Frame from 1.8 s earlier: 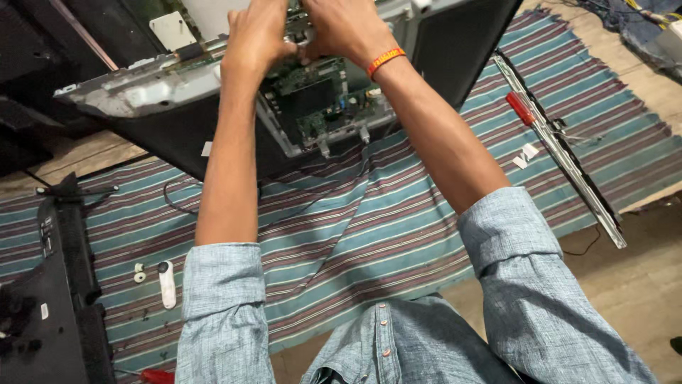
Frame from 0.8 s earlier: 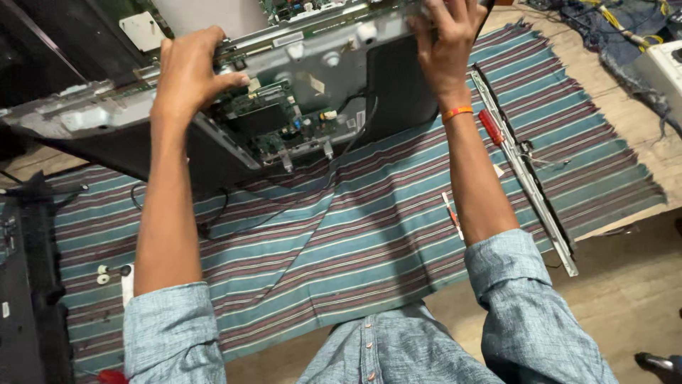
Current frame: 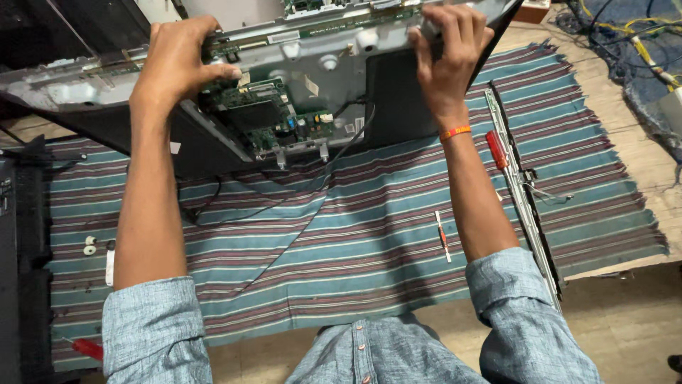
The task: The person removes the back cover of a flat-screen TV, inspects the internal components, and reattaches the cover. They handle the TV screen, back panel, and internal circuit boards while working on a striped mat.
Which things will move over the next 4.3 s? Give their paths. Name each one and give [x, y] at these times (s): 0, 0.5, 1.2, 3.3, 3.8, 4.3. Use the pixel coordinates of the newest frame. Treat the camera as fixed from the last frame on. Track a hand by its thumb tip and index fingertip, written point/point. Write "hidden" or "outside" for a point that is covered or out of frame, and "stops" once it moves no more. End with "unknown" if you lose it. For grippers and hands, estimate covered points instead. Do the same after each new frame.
flat-screen TV panel: [266, 98] [267, 101] [270, 102] [281, 101] stops
left hand: [236, 76]/[211, 42] [237, 83]/[212, 51] [241, 79]/[223, 33] [244, 81]/[230, 35] [244, 83]/[227, 50] [243, 85]/[230, 46]
right hand: [412, 28]/[427, 13] [429, 14]/[436, 6] [445, 17]/[443, 16] unknown

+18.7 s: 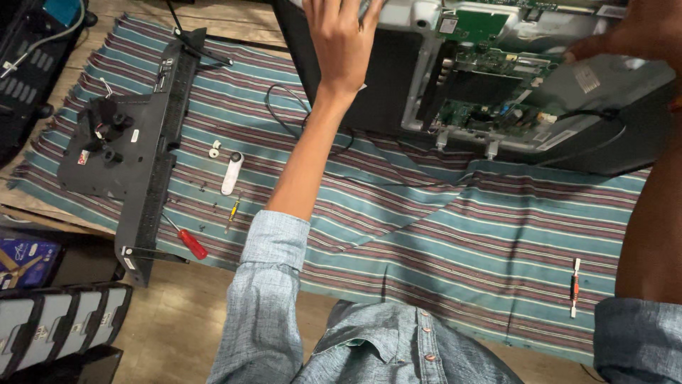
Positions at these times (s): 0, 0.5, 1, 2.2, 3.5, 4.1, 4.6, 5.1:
flat-screen TV panel: [490, 77] [492, 80] [488, 75] [502, 164] [455, 229] [464, 221] [466, 223] [458, 216]
right hand: [570, 60]/[602, 4] [571, 58]/[600, 15] [570, 51]/[609, 8] [537, 178]/[555, 164] [461, 328]/[480, 317] [553, 331]/[549, 316] [545, 312]/[538, 306] [548, 312]/[533, 298]

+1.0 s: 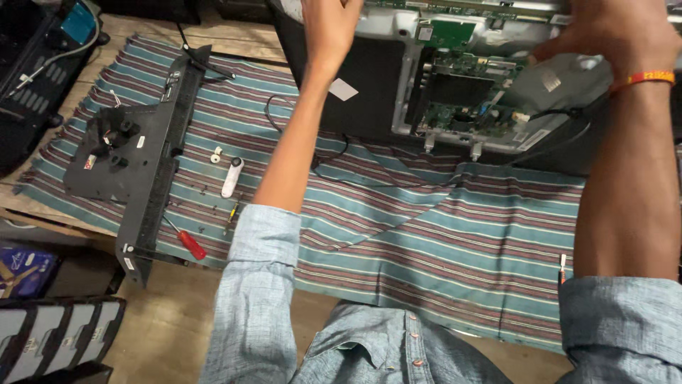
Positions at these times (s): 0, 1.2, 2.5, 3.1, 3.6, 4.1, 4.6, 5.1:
flat-screen TV panel: [469, 80] [481, 163] [442, 229] [451, 221] [454, 224] [446, 217] [444, 220] [442, 224]
left hand: outside/[341, 3] [367, 165]/[376, 152] [329, 260]/[342, 244] [330, 267]/[342, 258] [335, 261]/[342, 257] [329, 263]/[336, 256] [337, 268]/[338, 258] [339, 268]/[336, 257]
right hand: [544, 59]/[578, 18] [515, 177]/[531, 162] [449, 325]/[467, 314] [538, 327]/[534, 313] [530, 309]/[524, 304] [533, 309]/[519, 295] [530, 309]/[530, 300] [525, 308]/[531, 303]

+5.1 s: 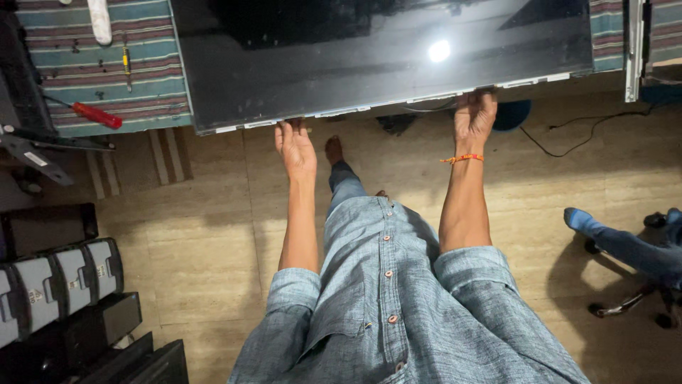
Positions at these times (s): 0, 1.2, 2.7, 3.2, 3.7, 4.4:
flat-screen TV panel: [382, 23] [381, 17] [378, 12] [383, 10] [388, 22] [386, 23]
left hand: [287, 123]/[280, 113] [283, 124]/[284, 116] [272, 117]/[275, 121] [276, 116]/[276, 124] [279, 119]/[279, 129] [280, 118]/[279, 129]
right hand: [485, 89]/[491, 81] [488, 79]/[483, 74] [498, 77]/[492, 83] [303, 123]/[301, 114] [289, 129]/[289, 118] [291, 124]/[291, 125]

